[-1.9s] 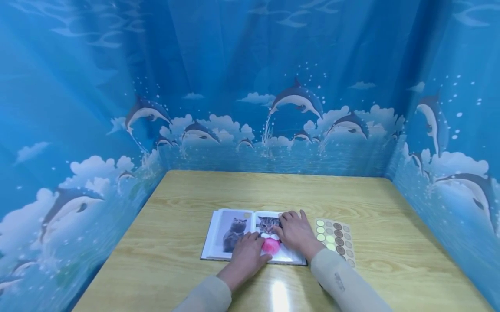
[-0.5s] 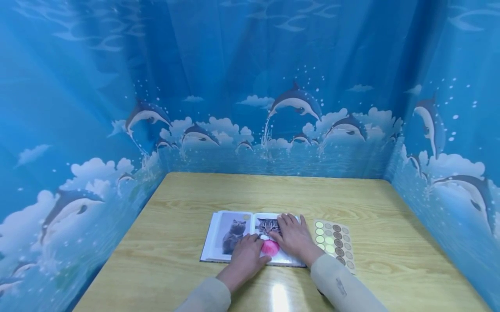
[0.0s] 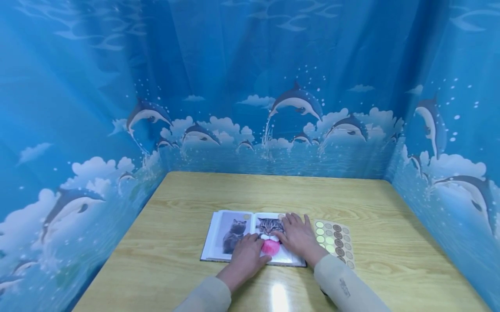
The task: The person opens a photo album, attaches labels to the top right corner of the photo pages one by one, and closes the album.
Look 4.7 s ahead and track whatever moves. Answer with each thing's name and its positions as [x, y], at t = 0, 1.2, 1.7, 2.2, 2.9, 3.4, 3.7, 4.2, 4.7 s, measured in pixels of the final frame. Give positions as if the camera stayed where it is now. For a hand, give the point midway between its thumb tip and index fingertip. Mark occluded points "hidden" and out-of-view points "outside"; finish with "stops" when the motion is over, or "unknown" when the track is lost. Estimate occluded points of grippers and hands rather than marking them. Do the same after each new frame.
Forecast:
left hand: [266, 250] [267, 250] [268, 249] [270, 253] [270, 249] [279, 252] [276, 252] [274, 252] [268, 242]
right hand: [277, 225] [274, 224] [281, 224] [287, 228] [289, 231] [290, 232] [289, 233] [288, 232] [286, 241]

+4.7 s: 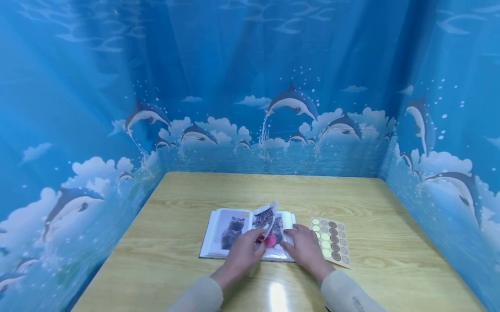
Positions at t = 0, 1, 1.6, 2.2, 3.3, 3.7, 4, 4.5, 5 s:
left hand: [266, 238] [220, 246] [215, 252] [238, 237] [312, 231] [315, 234] [321, 232] [316, 234] [318, 229]
right hand: [283, 238] [288, 237] [288, 237] [297, 232] [341, 234] [340, 236] stops

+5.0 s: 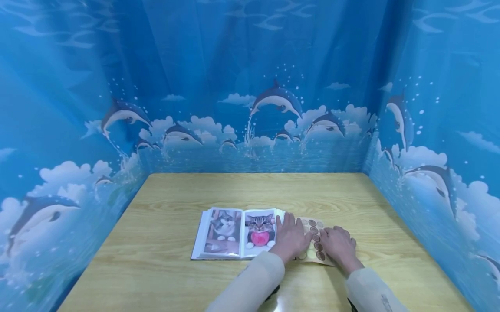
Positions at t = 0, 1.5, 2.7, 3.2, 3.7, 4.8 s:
sheet of round gold labels: [315, 240] [302, 231] [297, 233] [296, 236] [295, 236] [311, 241]
round gold label: hidden hidden hidden hidden [301, 221] [317, 216]
left hand: [305, 226] [297, 223] [295, 224] [294, 228] [292, 226] [297, 233]
right hand: [323, 231] [314, 214] [296, 222] [297, 225] [300, 223] [317, 216]

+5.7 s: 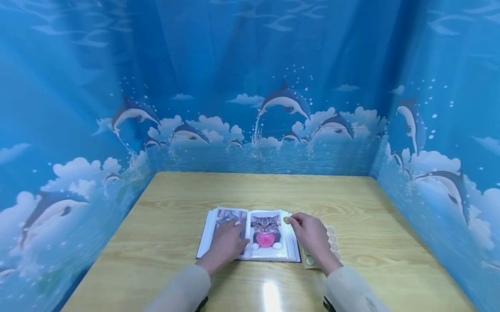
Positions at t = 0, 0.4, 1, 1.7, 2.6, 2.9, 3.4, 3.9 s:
round gold label: [287, 220] [268, 214] [252, 210] [244, 208] [241, 215] hidden hidden hidden
left hand: [245, 233] [227, 241] stops
right hand: [289, 219] [270, 214] [251, 210] [244, 208] [240, 219] [238, 223] stops

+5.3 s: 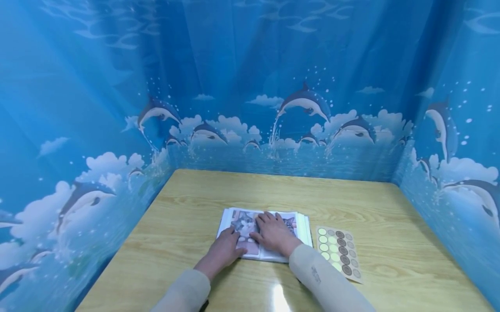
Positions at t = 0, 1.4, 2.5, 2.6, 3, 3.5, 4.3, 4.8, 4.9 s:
left hand: [242, 242] [242, 242] [242, 242] [241, 242] [243, 236] [262, 232] [318, 241] [322, 243] [324, 243]

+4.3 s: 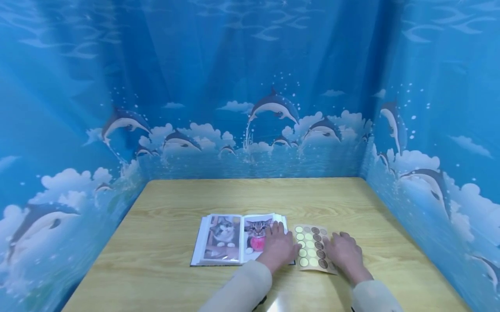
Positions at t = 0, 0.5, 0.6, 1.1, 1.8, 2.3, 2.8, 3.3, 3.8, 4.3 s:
sheet of round gold labels: [315, 249] [315, 248] [314, 247] [310, 235] [299, 236] [294, 239] [297, 247] [295, 250] [293, 251] [302, 251]
left hand: [295, 239] [299, 240] [300, 240] [306, 228] [286, 215] [289, 223] [293, 227] [294, 230] [293, 232] [291, 236]
right hand: [330, 237] [325, 240] [324, 239] [315, 227] [312, 228] [304, 220] [295, 224] [298, 225] [297, 229] [306, 225]

